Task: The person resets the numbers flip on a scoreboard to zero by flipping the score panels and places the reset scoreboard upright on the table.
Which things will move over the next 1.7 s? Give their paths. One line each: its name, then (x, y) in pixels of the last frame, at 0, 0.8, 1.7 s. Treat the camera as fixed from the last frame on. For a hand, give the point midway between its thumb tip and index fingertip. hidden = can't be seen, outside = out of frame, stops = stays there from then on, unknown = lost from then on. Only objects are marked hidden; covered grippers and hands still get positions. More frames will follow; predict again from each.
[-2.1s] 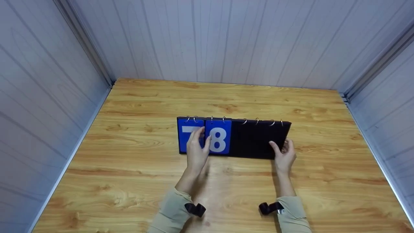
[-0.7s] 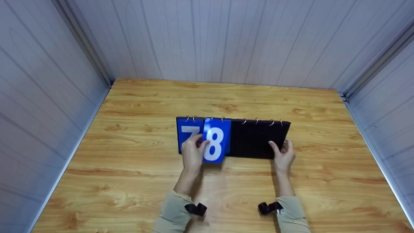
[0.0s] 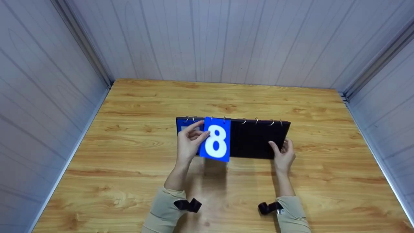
blue number 8 card: (216, 140) (220, 113) (217, 105)
left hand: (205, 126) (206, 112) (206, 97)

